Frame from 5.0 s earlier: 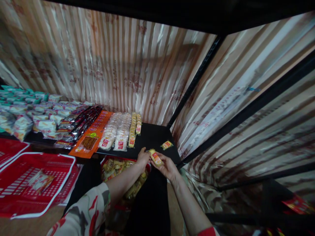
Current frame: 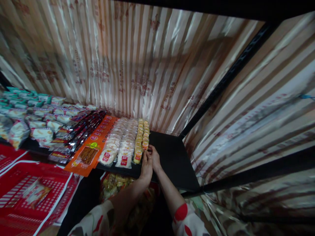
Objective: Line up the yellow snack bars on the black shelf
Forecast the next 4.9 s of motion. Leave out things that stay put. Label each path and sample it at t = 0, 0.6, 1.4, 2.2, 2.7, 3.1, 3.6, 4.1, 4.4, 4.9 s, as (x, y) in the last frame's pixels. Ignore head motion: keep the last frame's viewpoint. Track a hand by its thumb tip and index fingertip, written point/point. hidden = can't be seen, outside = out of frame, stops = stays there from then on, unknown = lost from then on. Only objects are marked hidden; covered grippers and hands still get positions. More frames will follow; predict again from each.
yellow snack bar: hidden hidden hidden hidden (143, 192) (145, 183) (148, 156) (145, 152) stops
left hand: (150, 156)/(146, 152) (140, 171)/(140, 161) (135, 183)/(139, 174) (126, 225)/(131, 223) unknown
right hand: (146, 151)/(147, 146) (142, 159)/(141, 156) (147, 169)/(146, 166) (148, 196)/(144, 191) (145, 196)/(145, 191) (145, 189)/(144, 180) (148, 159)/(148, 154) (146, 155)/(145, 149) (146, 155)/(146, 149) (145, 180)/(144, 172)

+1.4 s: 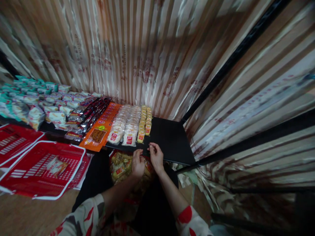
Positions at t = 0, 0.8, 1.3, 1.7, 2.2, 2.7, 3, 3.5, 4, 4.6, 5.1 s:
yellow snack bar: hidden hidden (147, 165) (149, 156) (151, 136) (149, 134) stops
yellow snack bar: hidden hidden hidden hidden hidden hidden hidden hidden hidden (131, 180) (138, 176)
left hand: (140, 157)/(143, 151) (133, 187)/(137, 185) unknown
right hand: (151, 146)/(150, 145) (151, 168)/(148, 165) (149, 168)/(148, 164) (149, 160)/(148, 154) (152, 139)/(152, 135) (150, 136)/(149, 131) (150, 136)/(149, 132) (148, 154)/(148, 149) (132, 186)/(130, 176) (136, 184)/(132, 180) (140, 181)/(136, 174)

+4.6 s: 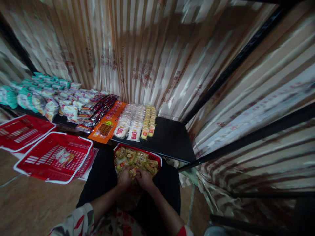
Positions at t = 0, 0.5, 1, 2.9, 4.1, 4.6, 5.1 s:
yellow snack bar: (134, 172) (141, 168) (156, 140) (152, 136) stops
yellow snack bar: hidden hidden hidden hidden (139, 169) (160, 149) (167, 137)
left hand: (130, 174)/(132, 169) (137, 167)/(144, 167) (147, 149)/(151, 140) (124, 173)/(124, 171) (134, 171)/(137, 172) (145, 156)/(149, 154) (163, 145)/(166, 139)
right hand: (139, 176)/(135, 172) (143, 172)/(139, 166) (156, 139)/(156, 138) (131, 175)/(130, 173) (139, 168)/(137, 169) (160, 150)/(162, 146) (166, 138)/(168, 136)

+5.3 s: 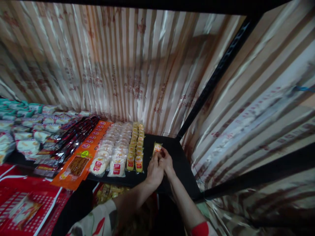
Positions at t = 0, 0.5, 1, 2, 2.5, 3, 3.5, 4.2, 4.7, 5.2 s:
yellow snack bar: (139, 166) (139, 166) (139, 166) (139, 166) (139, 166) (139, 166) (139, 166) (139, 166) (139, 166) (139, 157)
yellow snack bar: (157, 149) (150, 134) (147, 131) (139, 125) (139, 125) (140, 126) (146, 130) stops
right hand: (157, 152)/(158, 148) (151, 135)/(151, 133) (148, 133)/(148, 133) (137, 125)/(135, 123) (137, 125)/(136, 124) (141, 122)/(140, 120) (151, 142)/(150, 140) (144, 143)/(144, 141) (148, 149)/(147, 149) (140, 158)/(142, 156)

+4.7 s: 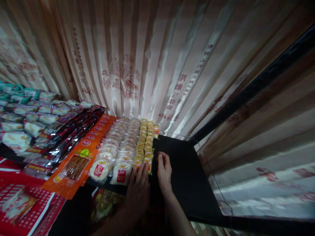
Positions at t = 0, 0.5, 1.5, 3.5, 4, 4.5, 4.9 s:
yellow snack bar: (148, 166) (148, 163) (149, 161) (149, 159) stops
right hand: (161, 155)/(158, 154) (150, 165)/(151, 162) (155, 163)/(152, 162) unknown

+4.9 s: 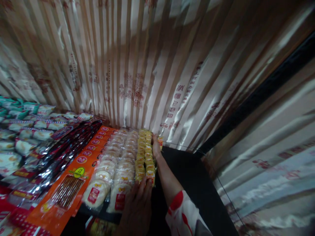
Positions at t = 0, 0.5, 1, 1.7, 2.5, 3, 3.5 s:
left hand: (152, 203)/(153, 188) (150, 204)/(153, 187) (150, 204)/(152, 187) (150, 184)/(155, 178) (146, 142)/(146, 142) (148, 140)/(148, 141) (142, 199)/(149, 189)
right hand: (156, 133)/(147, 133) (158, 136)/(150, 133) (154, 176)/(155, 164) (152, 178)/(153, 166) stops

